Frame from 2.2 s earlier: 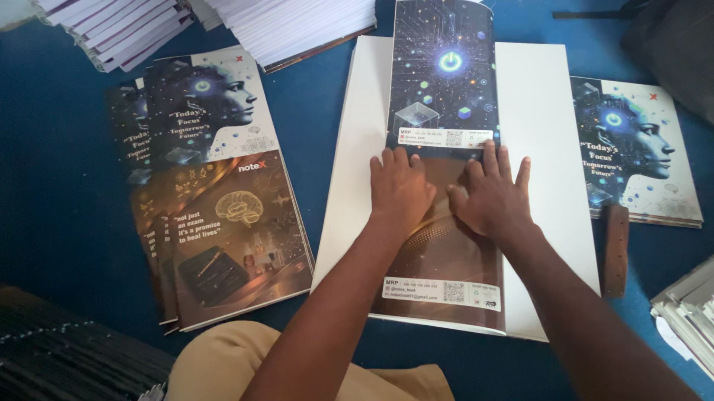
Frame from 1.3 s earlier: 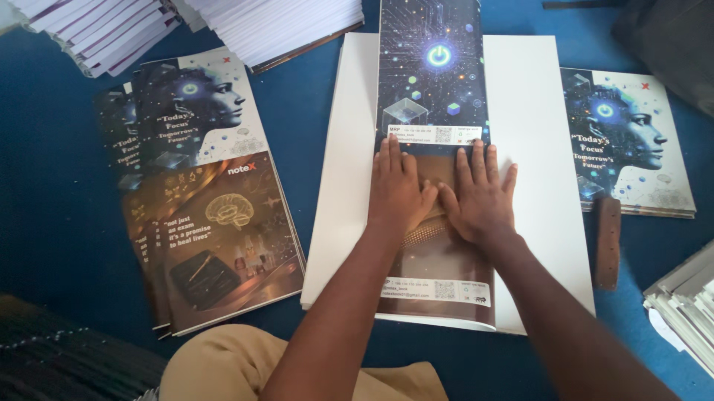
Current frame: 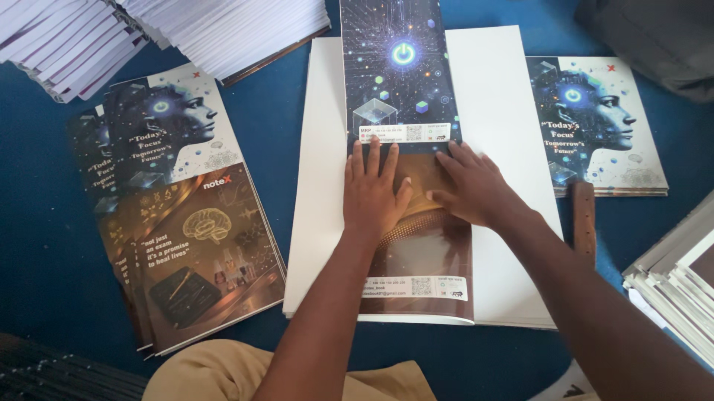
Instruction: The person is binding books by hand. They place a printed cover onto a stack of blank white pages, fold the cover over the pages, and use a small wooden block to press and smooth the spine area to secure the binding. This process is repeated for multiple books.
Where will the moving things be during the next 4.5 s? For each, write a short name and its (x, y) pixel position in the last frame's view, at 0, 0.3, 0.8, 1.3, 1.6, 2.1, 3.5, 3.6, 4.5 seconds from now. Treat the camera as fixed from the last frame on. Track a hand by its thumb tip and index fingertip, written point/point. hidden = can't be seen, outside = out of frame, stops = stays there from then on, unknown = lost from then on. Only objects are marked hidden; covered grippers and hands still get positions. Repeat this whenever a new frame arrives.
small brown wooden block: (583, 226) (583, 226) (582, 226) (581, 226) (585, 219) (539, 177) (468, 202) (469, 203) (464, 215)
right hand: (431, 196)/(441, 153) (454, 207)/(456, 166) (517, 199)/(522, 185) (571, 225)/(588, 221) (574, 216)/(591, 212) (532, 183)/(538, 163) (474, 213)/(463, 187) (474, 213)/(465, 192) (470, 219)/(465, 214)

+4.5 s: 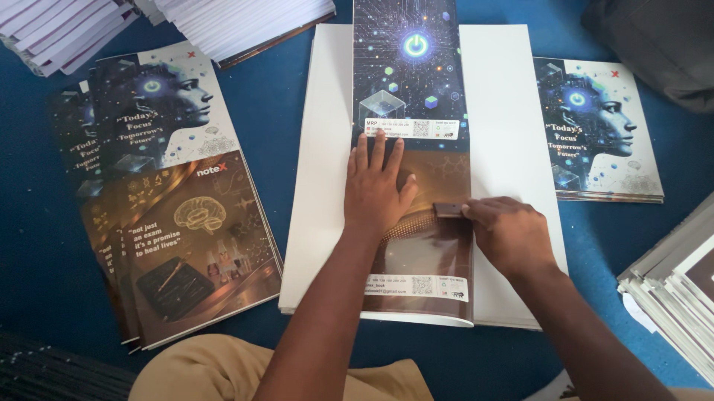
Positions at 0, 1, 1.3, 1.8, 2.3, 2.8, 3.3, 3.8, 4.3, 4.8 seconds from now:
small brown wooden block: (469, 212) (467, 159) (468, 145) (466, 129) (466, 108) (464, 94) (461, 80) (459, 68) (459, 61) (457, 51)
right hand: (473, 216)/(468, 211) (477, 164)/(462, 157) (472, 148)/(465, 144) (472, 133)/(464, 130) (476, 109)/(465, 110) (469, 100)/(465, 95) (467, 87)/(464, 82) (461, 77)/(461, 68) (461, 71)/(463, 61) (459, 62)/(462, 51)

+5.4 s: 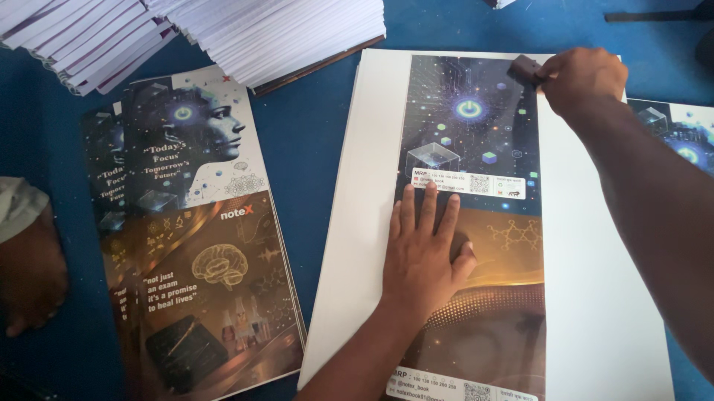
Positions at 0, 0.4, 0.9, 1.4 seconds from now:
small brown wooden block: (537, 76) (537, 73) (535, 76) (535, 95)
right hand: (539, 88)/(543, 73) (541, 84)/(543, 69) (548, 82)/(542, 76) (551, 98)/(537, 87)

